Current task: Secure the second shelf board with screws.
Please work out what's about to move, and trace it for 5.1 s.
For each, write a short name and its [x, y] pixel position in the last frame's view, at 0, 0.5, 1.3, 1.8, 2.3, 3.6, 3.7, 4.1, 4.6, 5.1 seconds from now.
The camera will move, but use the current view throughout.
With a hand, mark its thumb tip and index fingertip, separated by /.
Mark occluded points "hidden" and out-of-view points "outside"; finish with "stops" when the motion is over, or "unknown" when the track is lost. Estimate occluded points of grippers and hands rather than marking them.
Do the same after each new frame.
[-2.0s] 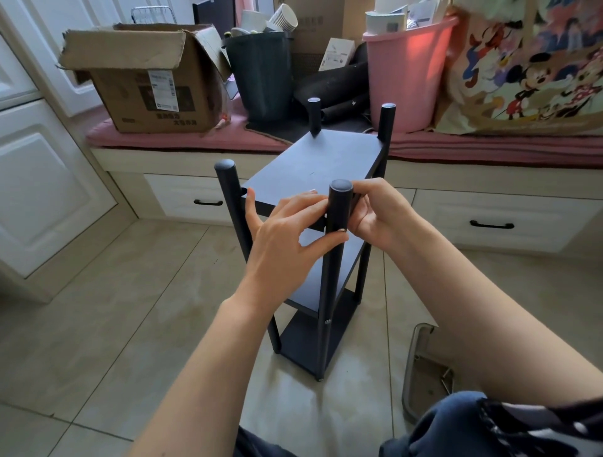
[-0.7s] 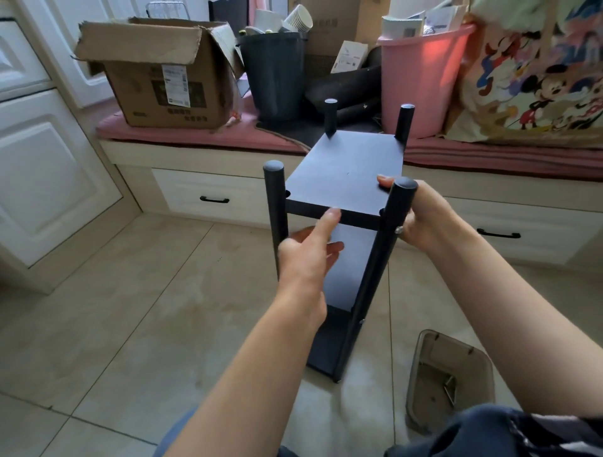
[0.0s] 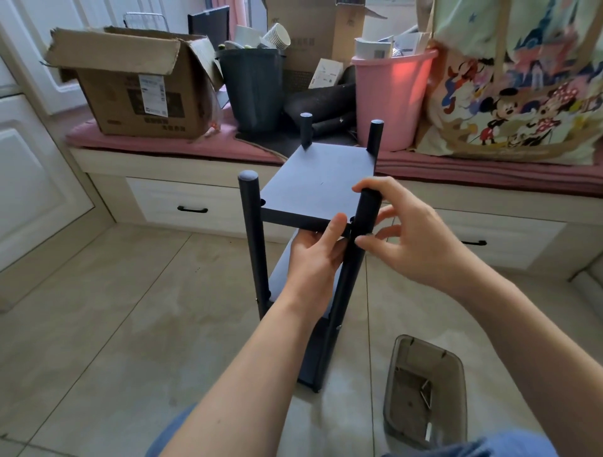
black three-tier shelf rack: [316, 236] [308, 234] [314, 237] [314, 244] [316, 241] [319, 246] stops
left hand: [344, 216]/[348, 209] [347, 212]/[343, 209] [355, 212]/[350, 213] [364, 211]/[357, 209] [367, 209]/[365, 208] [362, 213]/[357, 207] [362, 215]/[356, 207] [357, 210]/[349, 203] [358, 212]/[355, 206] [358, 214]/[359, 210]
right hand: [360, 237]/[351, 191] [369, 242]/[356, 194] [377, 229]/[396, 210] [382, 230]/[393, 239] [383, 229]/[394, 231] [382, 232]/[390, 232] [382, 231]/[391, 233] [381, 238]/[385, 233] [387, 232]/[388, 233] [387, 233]/[387, 235]

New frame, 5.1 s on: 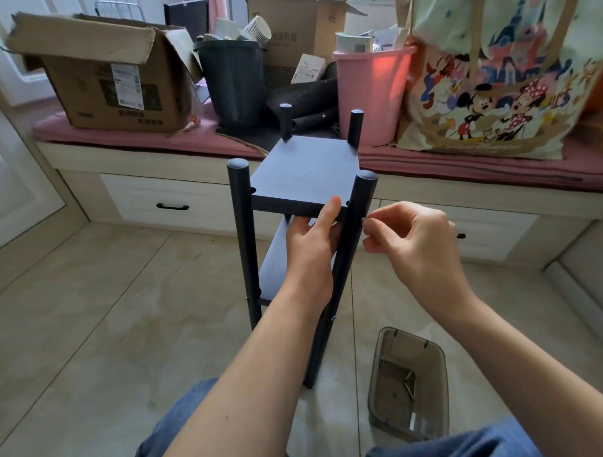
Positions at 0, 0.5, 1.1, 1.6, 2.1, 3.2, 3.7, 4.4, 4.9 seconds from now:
black three-tier shelf rack: [298, 236] [299, 237] [300, 238] [300, 237] [300, 238] [308, 243] [313, 246] [322, 247] [331, 246]
silver screw: [364, 220] [363, 219] [363, 219] [365, 220] hidden [357, 226] [352, 228] hidden hidden
left hand: [337, 201]/[338, 198] [337, 204]/[333, 200] [336, 204]/[344, 202] [333, 184]/[342, 187] [334, 198]/[331, 199] [330, 196]/[325, 199] [355, 235]/[325, 194] [352, 226]/[344, 196] [356, 221]/[344, 193]
right hand: [366, 220]/[366, 221] [365, 217]/[365, 227] [361, 221]/[365, 219] [365, 222]/[369, 223] [361, 214]/[369, 231] [355, 226]/[339, 186] [354, 229]/[340, 190] [366, 217]/[349, 180] [417, 291]/[404, 280]

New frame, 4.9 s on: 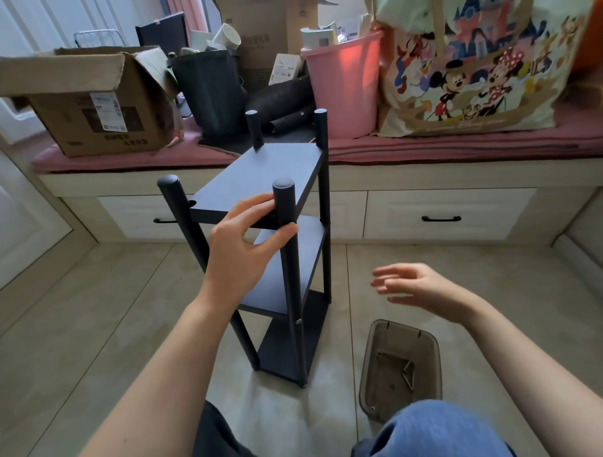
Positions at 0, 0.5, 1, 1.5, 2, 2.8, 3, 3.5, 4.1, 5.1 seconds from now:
black three-tier shelf rack: [273, 253] [284, 255] [291, 255] [291, 255] [289, 256] [264, 251] [251, 250] [181, 275] [159, 299] [184, 319]
left hand: [295, 225]/[282, 199] [294, 224]/[283, 199] [294, 222]/[286, 197] [293, 220]/[286, 199] [295, 222]/[286, 198] [289, 223]/[278, 197] [276, 216]/[262, 193] [144, 218]/[129, 207] [74, 325]/[90, 325] [119, 392]/[100, 378]
right hand: [384, 285]/[374, 274] [393, 376]/[390, 373] [373, 397]/[372, 392] [374, 394]/[372, 384] [392, 373]/[385, 368] [303, 236]/[287, 253] [282, 227]/[275, 249] [197, 226]/[191, 241] [132, 292]/[131, 306] [149, 351]/[153, 358]

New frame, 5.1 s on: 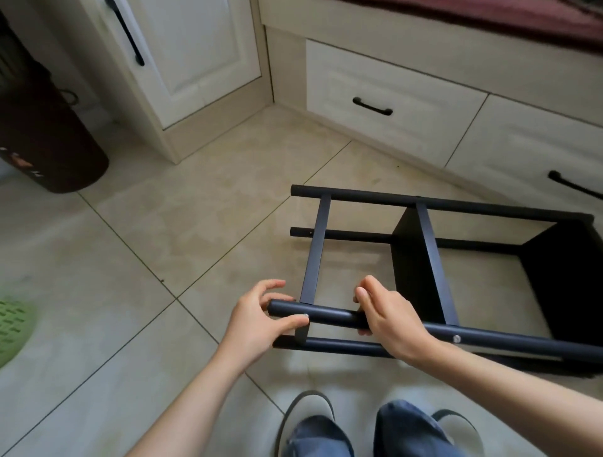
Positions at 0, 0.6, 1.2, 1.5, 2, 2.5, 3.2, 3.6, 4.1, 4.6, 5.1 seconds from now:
black three-tier shelf rack: [424, 278] [417, 282] [402, 278] [401, 278] [400, 279] [402, 279] [401, 283] [398, 272] [406, 276] stops
silver screw: hidden hidden [308, 334] [308, 334] [308, 339] [307, 340] [304, 348] [304, 341] stops
small metal nut: hidden hidden hidden hidden hidden hidden hidden [330, 308] [315, 327] stops
left hand: [307, 319]/[288, 285] [307, 334]/[302, 308] [310, 331]/[302, 305] [310, 332]/[302, 305] [310, 340]/[304, 306] [308, 339]/[302, 308] [305, 348]/[299, 313] [309, 347]/[318, 299] stops
right hand: [354, 288]/[358, 302] [358, 252]/[351, 259] [326, 206]/[330, 204] [326, 204]/[338, 202] [324, 209]/[327, 208] [318, 219]/[326, 205] [342, 259]/[328, 250] [329, 305]/[331, 312] [319, 328]/[314, 326] [318, 327]/[312, 322] [317, 335]/[314, 325]

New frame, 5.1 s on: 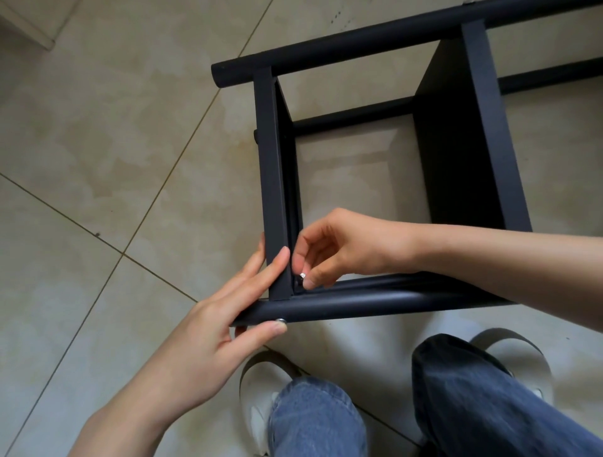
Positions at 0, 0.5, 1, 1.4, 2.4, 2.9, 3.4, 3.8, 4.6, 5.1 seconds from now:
right hand: [305, 287]/[298, 275] [291, 282]/[289, 278] [288, 284]/[291, 292] [289, 286]/[292, 288] [282, 285]/[277, 286] [289, 288]/[297, 291] [283, 290]/[293, 297] [284, 290]/[292, 297] [286, 290]/[299, 295] [285, 289]/[292, 295]

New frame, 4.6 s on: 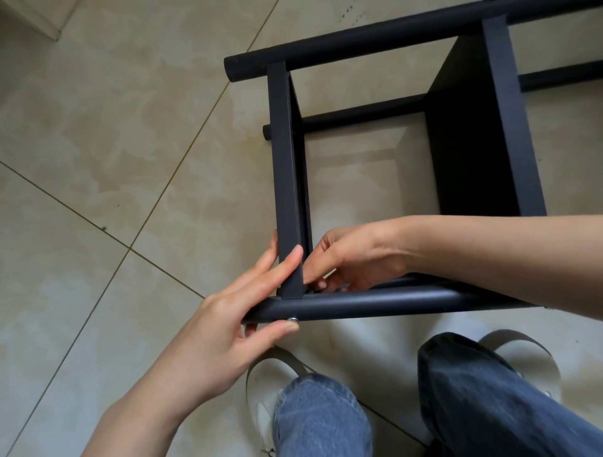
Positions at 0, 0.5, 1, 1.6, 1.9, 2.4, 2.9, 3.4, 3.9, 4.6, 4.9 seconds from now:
black three-tier shelf rack: [464, 168] [463, 169] [465, 170] [463, 170] [462, 171] [464, 169] [490, 183] [526, 191] [571, 168] hidden hidden
silver screw: [293, 319] [292, 319] [293, 320] [292, 320] [292, 320] [292, 320] [292, 319] [291, 298] [295, 269] stops
left hand: [294, 326]/[300, 250] [294, 326]/[301, 249] [294, 326]/[301, 249] [294, 326]/[303, 250] [294, 326]/[303, 250] [295, 323]/[301, 248] [295, 315]/[302, 252] [294, 312]/[207, 259] [317, 291]/[283, 254] unknown
right hand: [296, 288]/[310, 294] [295, 287]/[302, 293] [294, 288]/[306, 295] [296, 287]/[306, 292] [297, 285]/[309, 295] [291, 284]/[299, 301] [314, 265]/[319, 283] [352, 294]/[341, 285] [375, 293]/[362, 294] unknown

